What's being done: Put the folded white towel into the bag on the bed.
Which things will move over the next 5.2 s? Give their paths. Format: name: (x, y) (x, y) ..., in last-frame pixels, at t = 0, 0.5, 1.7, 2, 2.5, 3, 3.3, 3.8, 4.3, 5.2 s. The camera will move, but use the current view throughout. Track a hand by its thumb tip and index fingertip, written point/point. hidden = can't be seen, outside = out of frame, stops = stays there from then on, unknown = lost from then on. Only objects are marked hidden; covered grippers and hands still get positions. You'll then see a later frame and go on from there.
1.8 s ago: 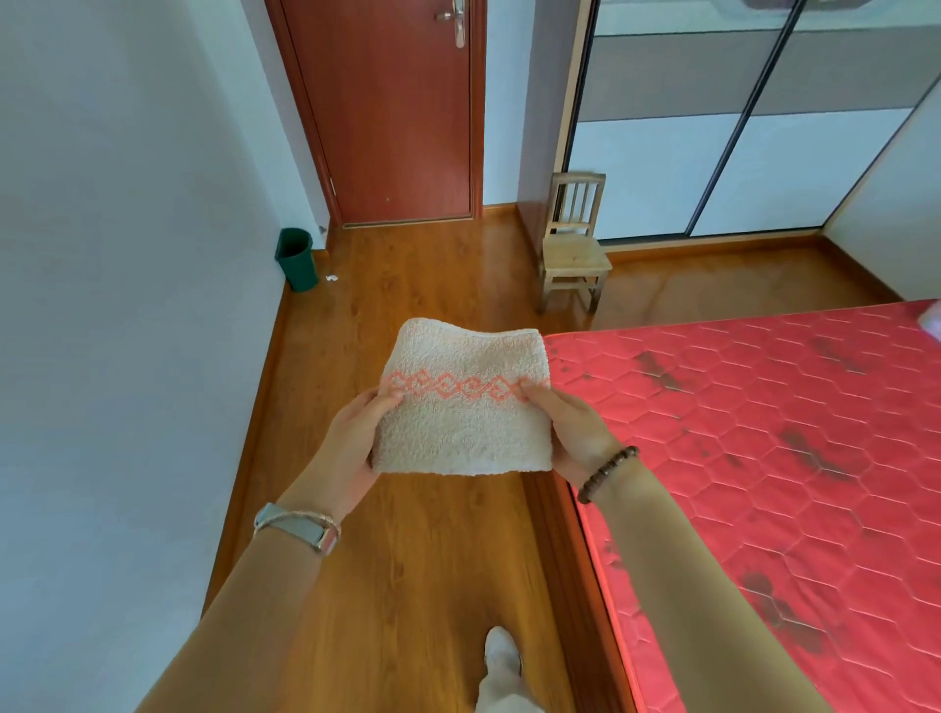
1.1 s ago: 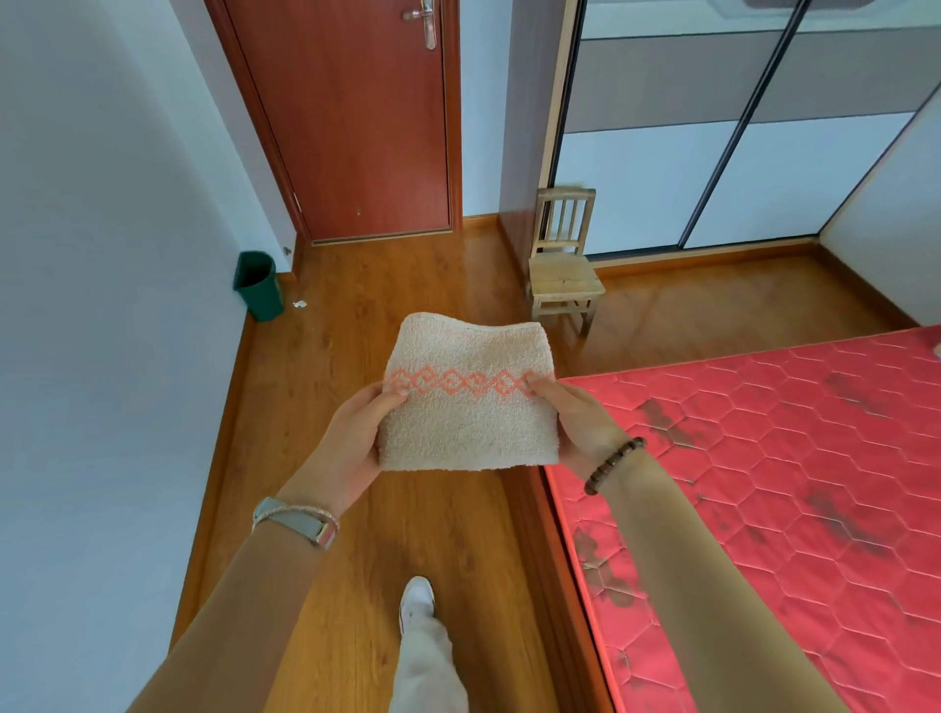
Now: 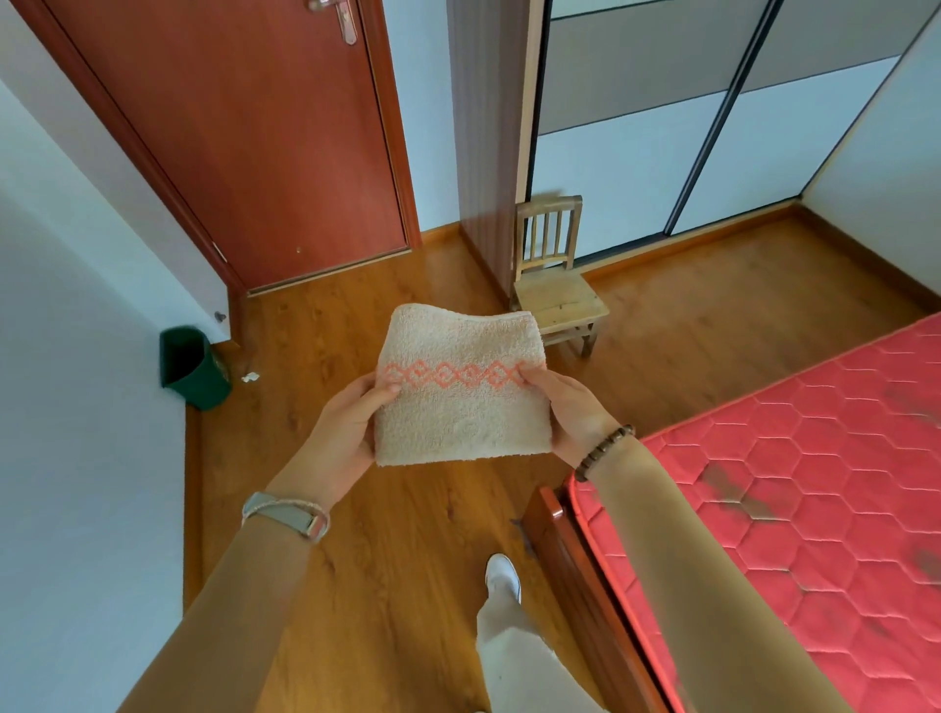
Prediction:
folded white towel with orange pattern: (462, 387) (504, 255) (655, 175) (736, 160) (853, 156) outside outside outside outside outside
left hand: (400, 385)/(406, 371) (458, 241)/(460, 239) (628, 150)/(636, 158) (711, 135)/(718, 144) (828, 129)/(835, 139) (932, 130)/(935, 144) outside outside outside outside
right hand: (518, 365)/(501, 372) (548, 232)/(537, 244) (692, 170)/(684, 169) (777, 157)/(767, 153) (899, 154)/(887, 152) outside outside outside outside outside

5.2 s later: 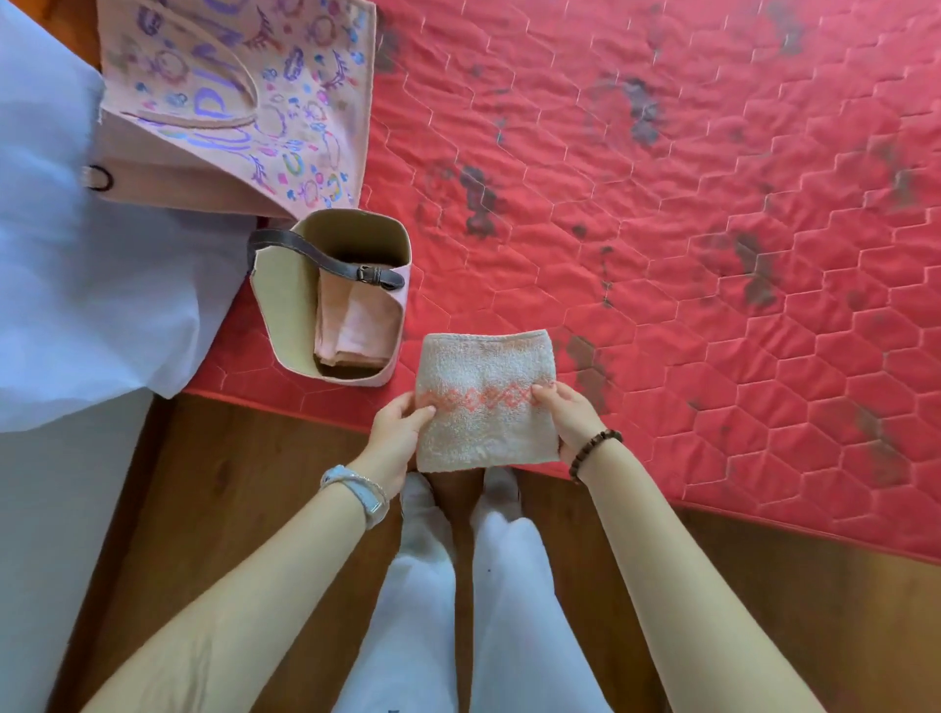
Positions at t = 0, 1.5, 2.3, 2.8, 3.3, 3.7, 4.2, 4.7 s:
folded white towel with orange pattern: (487, 401) (438, 384) stops
left hand: (428, 410)/(435, 392) (326, 367)/(337, 351) (328, 321)/(334, 335) (333, 321)/(335, 334) (323, 318)/(319, 319) (320, 316)/(325, 305) (334, 336)/(331, 286) (333, 334)/(333, 289)
right hand: (524, 389)/(526, 397) (425, 324)/(409, 325) (368, 311)/(356, 323) (370, 312)/(361, 328) (370, 311)/(365, 334) (360, 307)/(353, 314) (368, 296)/(379, 291) (371, 290)/(373, 291)

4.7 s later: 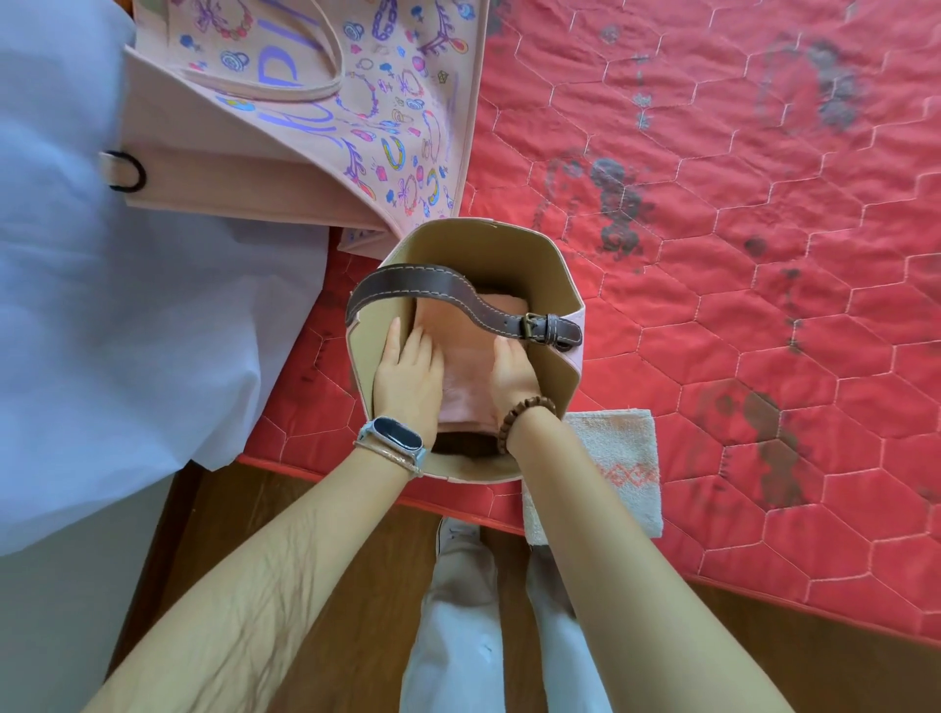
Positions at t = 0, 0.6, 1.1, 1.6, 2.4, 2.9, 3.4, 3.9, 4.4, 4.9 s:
folded white towel with orange pattern: (606, 473) (606, 473) (606, 473) (596, 479) (736, 510) (537, 520) (469, 431) (462, 367) (463, 355) (470, 352)
folded pink cloth: (465, 360) (486, 374) (486, 374) (486, 374) (486, 374) (486, 374) (486, 374) hidden hidden hidden
left hand: (438, 393)/(439, 330) (500, 502)/(516, 495) (517, 495)/(517, 477) (542, 472)/(536, 464) (635, 501)/(624, 476) (427, 511)/(422, 481) (402, 450)/(410, 400) (399, 398)/(435, 351) (416, 374)/(410, 335) (455, 356)/(450, 320)
right hand: (503, 338)/(496, 335) (646, 444)/(622, 441) (658, 464)/(649, 465) (636, 470)/(632, 474) (770, 467)/(749, 480) (587, 475)/(600, 448) (551, 444)/(512, 403) (513, 395)/(498, 355) (501, 377)/(487, 366) (468, 356)/(473, 334)

